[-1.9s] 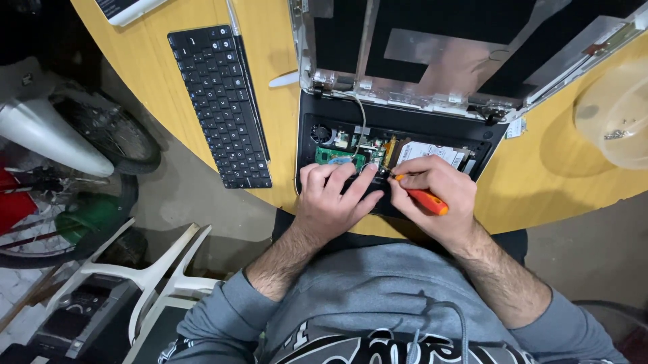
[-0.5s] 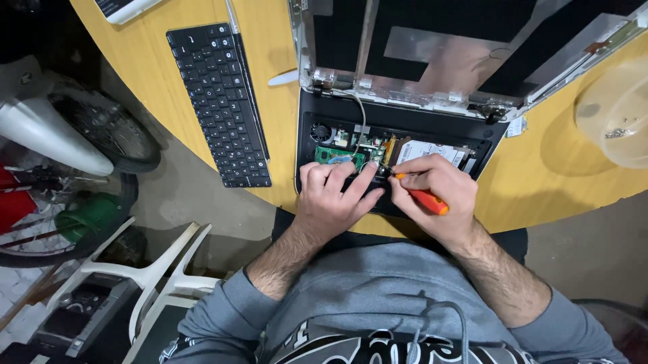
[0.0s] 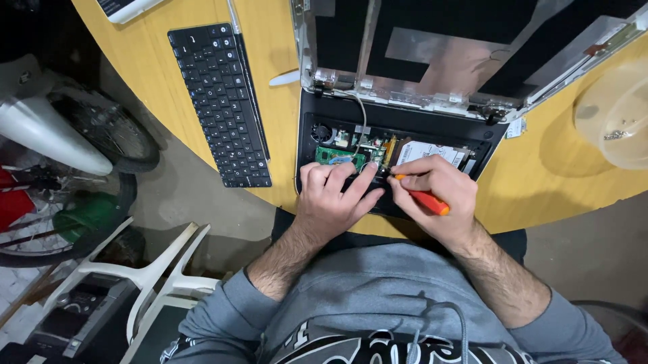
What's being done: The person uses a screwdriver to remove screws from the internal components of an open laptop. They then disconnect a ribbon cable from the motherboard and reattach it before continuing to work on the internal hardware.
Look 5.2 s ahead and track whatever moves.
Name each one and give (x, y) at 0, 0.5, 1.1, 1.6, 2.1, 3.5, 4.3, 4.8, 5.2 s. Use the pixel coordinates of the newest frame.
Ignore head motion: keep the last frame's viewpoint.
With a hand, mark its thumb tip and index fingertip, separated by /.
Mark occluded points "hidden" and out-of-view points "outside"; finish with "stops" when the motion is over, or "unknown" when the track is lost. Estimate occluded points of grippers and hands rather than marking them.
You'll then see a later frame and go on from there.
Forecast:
red and orange screwdriver: (419, 194) (411, 193) (418, 193) (414, 194) (424, 202) (443, 214) (395, 186) (403, 178) (396, 182)
left hand: (381, 188)/(374, 166) (381, 188)/(374, 165) (382, 188)/(373, 165) (382, 189)/(375, 165) (381, 197)/(375, 174) (382, 185)/(377, 174) (376, 146)/(368, 143) (400, 164)/(390, 160) (369, 163)/(372, 150)
right hand: (391, 180)/(399, 186) (386, 178)/(389, 185) (393, 178)/(399, 187) (388, 180)/(394, 187) (397, 191)/(410, 196) (416, 199)/(412, 203) (397, 189)/(392, 169) (395, 178)/(395, 152) (403, 187)/(402, 169)

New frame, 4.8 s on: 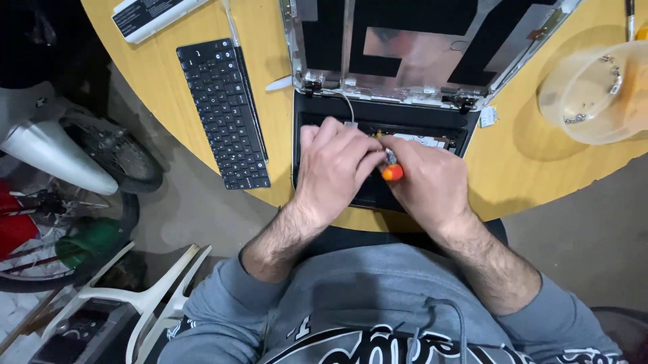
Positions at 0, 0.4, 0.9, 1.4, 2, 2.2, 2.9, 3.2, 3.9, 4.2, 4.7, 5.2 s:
red and orange screwdriver: (392, 170) (386, 175) (403, 166) (391, 155) (396, 168) (395, 168) (428, 190) (416, 179) (409, 176) stops
left hand: (385, 151)/(377, 149) (358, 155)/(360, 142) (375, 149)/(370, 148) (375, 184)/(371, 169) (378, 188)/(370, 162) (380, 185)/(370, 159) (378, 186)/(370, 159) (378, 185)/(372, 159) (377, 184)/(373, 160) (377, 184)/(373, 161) (378, 184)/(373, 164) (376, 184)/(377, 167)
right hand: (385, 171)/(383, 146) (394, 180)/(390, 162) (390, 170)/(388, 145) (382, 162)/(388, 149) (394, 166)/(397, 156) (395, 164)/(397, 156) (411, 185)/(403, 186) (399, 175)/(411, 173) (395, 170)/(404, 170) (392, 171)/(402, 172) stops

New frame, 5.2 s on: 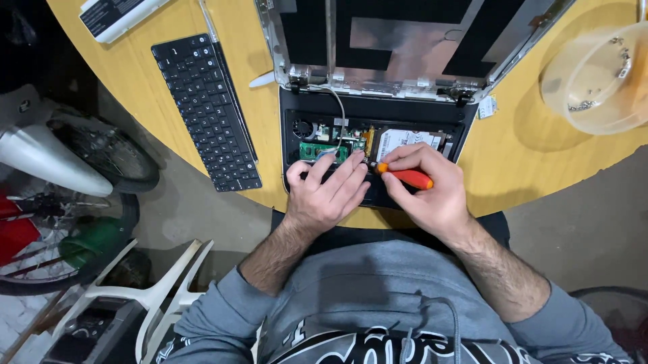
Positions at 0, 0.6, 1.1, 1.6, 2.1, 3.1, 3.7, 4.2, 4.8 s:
right hand: (385, 173)/(390, 169) (384, 170)/(433, 145) (365, 167)/(376, 165) (366, 165)/(376, 166) (373, 160)/(383, 165) (368, 163)/(378, 167) stops

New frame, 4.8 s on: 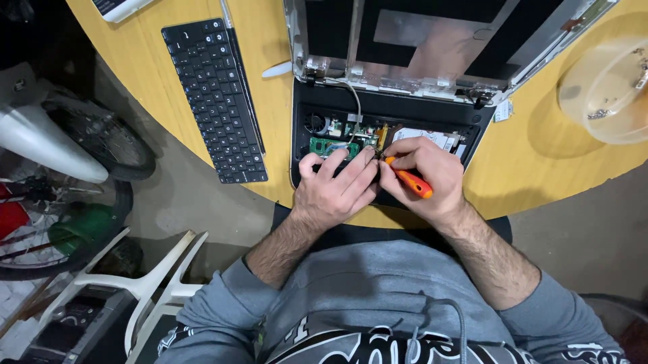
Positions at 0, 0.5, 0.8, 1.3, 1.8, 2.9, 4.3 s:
red and orange screwdriver: (403, 176) (403, 176) (403, 176) (403, 177) (405, 177) (405, 179) (405, 189)
left hand: (385, 186)/(381, 161) (385, 187)/(381, 163) (387, 188)/(382, 161) (383, 188)/(379, 166) (385, 194)/(380, 171) (381, 187)/(374, 168) (374, 188)/(369, 148)
right hand: (384, 162)/(392, 167) (383, 162)/(392, 166) (383, 162)/(391, 166) (384, 162)/(391, 167) (386, 162)/(395, 167) (385, 168)/(395, 172) (379, 200)/(371, 154)

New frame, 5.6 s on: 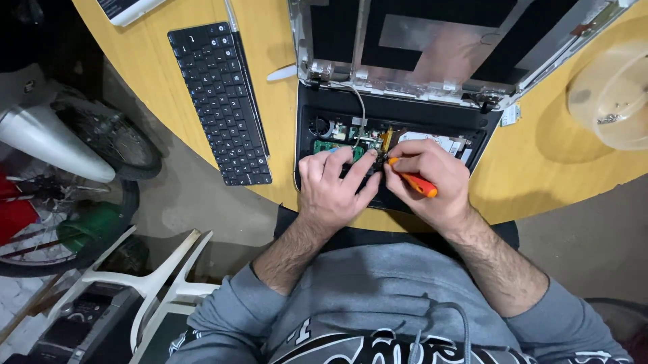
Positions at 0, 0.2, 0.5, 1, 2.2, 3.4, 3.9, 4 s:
red and orange screwdriver: (408, 176) (411, 176) (412, 178) (411, 179) (409, 180) (497, 163) (501, 170) (501, 170)
left hand: (379, 172)/(373, 154) (379, 173)/(374, 153) (379, 173)/(374, 153) (378, 173)/(374, 152) (378, 172)/(374, 151) (370, 175)/(371, 172) (380, 171)/(377, 161) (378, 171)/(372, 171)
right hand: (386, 164)/(392, 169) (389, 163)/(395, 168) (390, 165)/(398, 170) (390, 168)/(396, 172) (390, 166)/(396, 171) (486, 165)/(501, 137) (488, 189)/(504, 172) (471, 204)/(484, 188)

